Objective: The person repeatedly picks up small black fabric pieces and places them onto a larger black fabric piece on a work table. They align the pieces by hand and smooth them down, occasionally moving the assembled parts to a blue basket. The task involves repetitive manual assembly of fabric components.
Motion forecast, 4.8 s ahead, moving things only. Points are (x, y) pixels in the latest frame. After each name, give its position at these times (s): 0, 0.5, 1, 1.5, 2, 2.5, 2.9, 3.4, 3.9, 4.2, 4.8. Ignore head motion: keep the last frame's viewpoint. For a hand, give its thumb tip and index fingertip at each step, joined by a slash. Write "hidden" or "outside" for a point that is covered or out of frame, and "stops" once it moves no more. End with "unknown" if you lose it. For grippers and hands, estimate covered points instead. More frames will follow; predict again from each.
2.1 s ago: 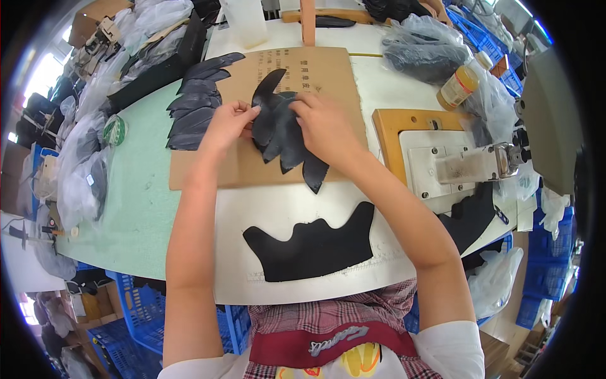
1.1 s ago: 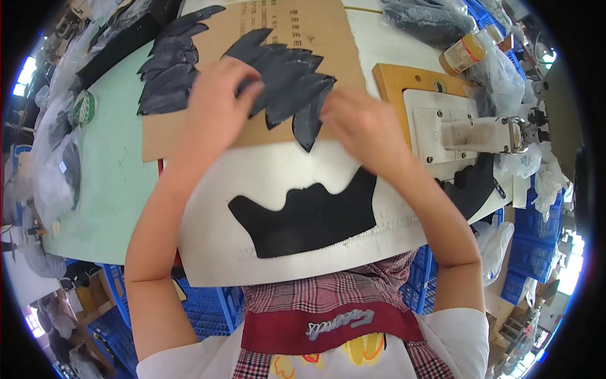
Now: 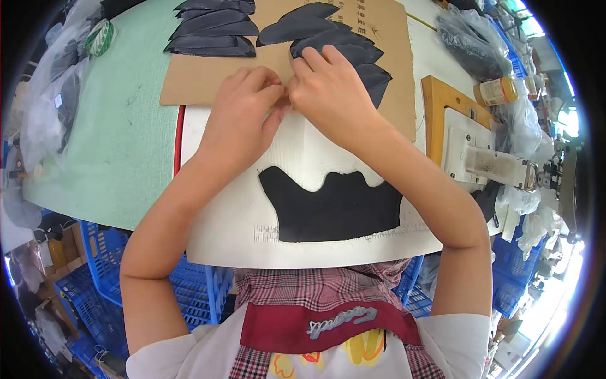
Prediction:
large black winged fabric piece: (336, 208) (336, 208) (336, 208) (336, 208) (336, 208) (336, 208) (336, 208) (336, 208) (341, 194) stops
small black leaf-shaped fabric piece: hidden (334, 85) (351, 76) (337, 50) (468, 69) (408, 212) (360, 226) (346, 223) (338, 213) stops
left hand: (282, 109)/(284, 98) (309, 90)/(308, 66) (301, 86)/(294, 69) (312, 117)/(322, 93) (319, 108)/(326, 92) (366, 227)/(370, 213) (315, 237)/(313, 226) (300, 225)/(294, 223) (300, 216)/(298, 199) stops
right hand: (308, 92)/(312, 94) (324, 62)/(322, 65) (355, 51)/(348, 57) (354, 35)/(351, 39) (495, 80)/(483, 72) (462, 207)/(446, 198) (395, 228)/(405, 198) (391, 221)/(394, 211) (376, 209)/(382, 199) (375, 210)/(382, 199) (374, 210)/(383, 205)

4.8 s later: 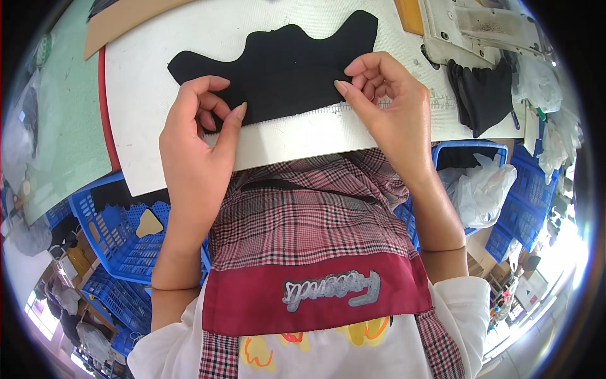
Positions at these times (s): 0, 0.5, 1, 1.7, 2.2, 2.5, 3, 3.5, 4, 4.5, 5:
large black winged fabric piece: (279, 64) (270, 69) (295, 77) (60, 118) (55, 125) stops
large black winged fabric piece: (481, 95) (481, 95) (491, 88) (372, 86) (296, 85) stops
small black leaf-shaped fabric piece: outside outside outside outside outside outside outside outside outside hidden (440, 34)
left hand: (239, 112)/(227, 87) (291, 178)/(247, 89) (307, 165)/(299, 93) (69, 133)/(59, 118) (196, 40)/(192, 20) outside outside outside outside outside outside
right hand: (342, 86)/(352, 75) (338, 95)/(347, 70) (468, 109)/(485, 98) (347, 150)/(339, 105) outside outside outside outside outside unknown

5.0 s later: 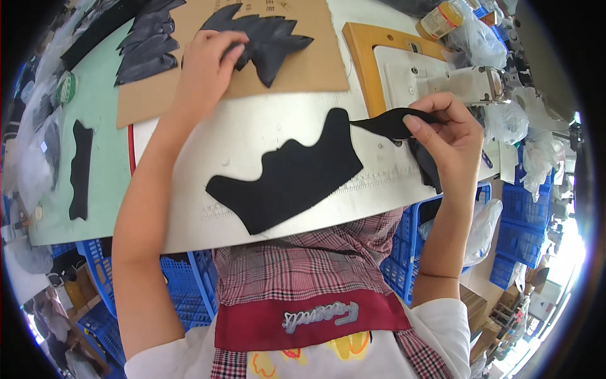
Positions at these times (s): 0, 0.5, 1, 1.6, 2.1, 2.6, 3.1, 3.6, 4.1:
large black winged fabric piece: (292, 178) (292, 178) (292, 178) (278, 153) (279, 154) (281, 153) (275, 153) (293, 154) (225, 140)
small black leaf-shaped fabric piece: (393, 123) (310, 196) (289, 182) (288, 177) (287, 177) (290, 177) (291, 173) hidden hidden
left hand: (238, 43)/(243, 33) (279, 226)/(283, 214) (246, 195)/(239, 186) (249, 188)/(237, 173) (254, 189)/(240, 172) (251, 188)/(237, 172) (308, 245)/(274, 179) (292, 239)/(254, 178) (164, 190)/(171, 156)
right hand: (405, 121)/(414, 109) (349, 171)/(345, 156) (335, 164)/(338, 156) (326, 161)/(331, 146) (327, 163)/(331, 148) (326, 164)/(334, 150) (332, 164)/(343, 152) (371, 189)/(391, 153) (449, 176)/(452, 164)

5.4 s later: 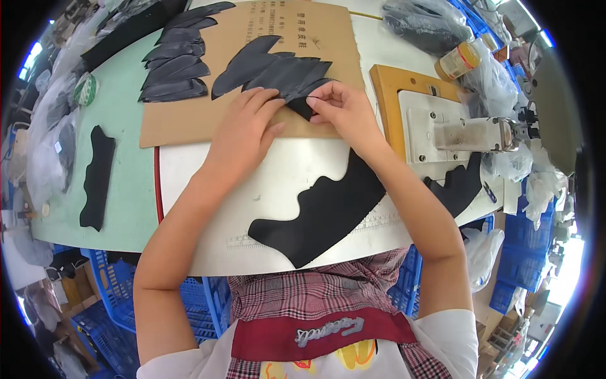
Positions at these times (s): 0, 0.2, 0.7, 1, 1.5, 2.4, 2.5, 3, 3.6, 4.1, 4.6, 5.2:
large black winged fabric piece: (327, 210) (327, 210) (327, 210) (327, 210) (327, 210) (327, 210) (327, 210) (316, 200) (317, 200) (319, 199) (306, 205) (342, 229)
large black winged fabric piece: hidden hidden hidden hidden hidden hidden hidden hidden hidden (450, 202) (450, 202) (457, 186)
small black leaf-shaped fabric piece: (302, 106) (304, 107) (433, 89) (402, 188) (381, 202) (328, 225) (331, 224) (321, 216) (322, 215) (322, 215) hidden hidden
bunch of dark leaf-shaped fabric pieces: (289, 76) (289, 76) (293, 85) (286, 85) (292, 87) (280, 91) stops
left hand: (280, 125)/(284, 100) (284, 124)/(280, 108) (279, 111)/(271, 99) (267, 107)/(264, 105) (273, 111)/(267, 103) (280, 231)/(272, 234) (286, 242)/(279, 246) (287, 237)/(279, 240) (288, 236)/(280, 241) (291, 235)/(284, 227) (311, 287)/(293, 229) (324, 262)/(338, 237)
right hand: (310, 103)/(311, 103) (315, 96)/(317, 99) (437, 94)/(448, 78) (411, 188)/(420, 150) (395, 197)/(401, 175) (373, 205)/(372, 195) (375, 205)/(376, 191) (358, 199)/(361, 187) (357, 201)/(360, 188) (356, 201)/(366, 195) (330, 231)/(337, 203) (435, 207)/(448, 195)

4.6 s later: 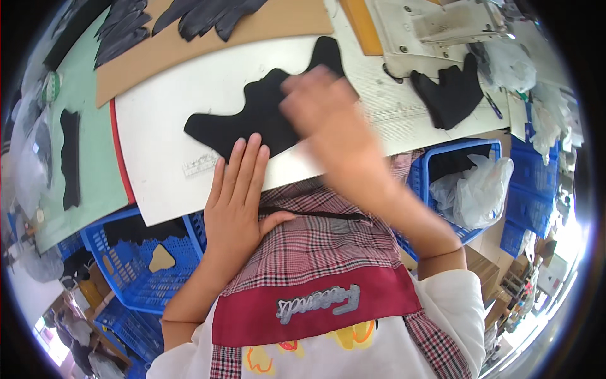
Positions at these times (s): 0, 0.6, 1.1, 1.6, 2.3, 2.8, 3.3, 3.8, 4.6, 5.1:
large black winged fabric piece: (265, 112) (318, 138) (70, 146) (69, 158) stops
large black winged fabric piece: (450, 95) (456, 86) (476, 86) (280, 110) stops
small dark glossy leaf-shaped piece: (179, 9) (179, 9) (179, 9) (179, 9) (179, 9) (179, 9) (179, 9) (209, 6) (187, 36) (186, 35)
bunch of dark leaf-shaped fabric pieces: (213, 14) (213, 14) (213, 14) (213, 14) (213, 14) (227, 5) outside outside outside outside
left hand: (297, 217)/(261, 147) (306, 184)/(317, 149) (61, 161)/(54, 151) (150, 85)/(143, 71) (174, 50)/(174, 42) (180, 52)/(188, 36) (184, 54)/(191, 39) (190, 51)/(187, 44) (177, 66)/(160, 61) (179, 62)/(156, 64)
right hand: (305, 143)/(304, 104) (434, 113)/(446, 100) (471, 114)/(472, 89) (275, 63)/(261, 38) (219, 45)/(214, 40) (227, 41)/(217, 38) (215, 32)/(216, 30) outside outside (224, 7)/(225, 2)

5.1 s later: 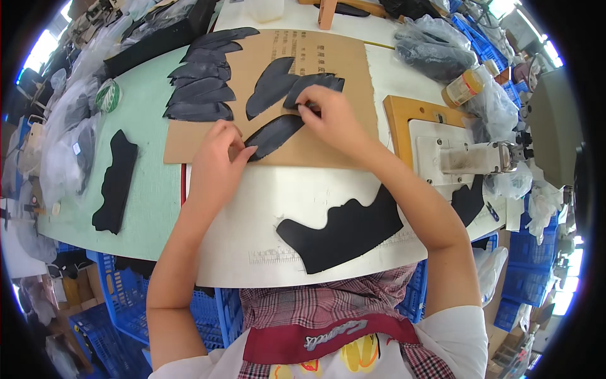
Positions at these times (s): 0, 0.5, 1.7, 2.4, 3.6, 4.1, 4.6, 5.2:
large black winged fabric piece: (346, 232) (346, 232) (346, 232) (346, 232) (327, 208) (328, 209) stops
small black leaf-shaped fabric piece: (303, 93) (301, 115) (409, 216) (342, 236) (330, 226) (330, 227) (339, 224) hidden
small dark glossy leaf-shaped piece: (273, 135) (258, 140) (225, 124) stops
bunch of dark leaf-shaped fabric pieces: (284, 85) (296, 86) stops
left hand: (254, 151)/(235, 146) (237, 138)/(218, 140) (325, 248)/(321, 206) (296, 249)/(293, 245) (295, 234)/(288, 212) (293, 234)/(287, 211) (322, 242)/(318, 208) (319, 282)/(298, 227)
right hand: (301, 110)/(302, 105) (293, 106)/(296, 101) (406, 222)/(407, 202) (380, 229)/(381, 215) (364, 218)/(371, 206) (364, 219)/(371, 206) (364, 218)/(373, 210) (325, 271)/(340, 230)

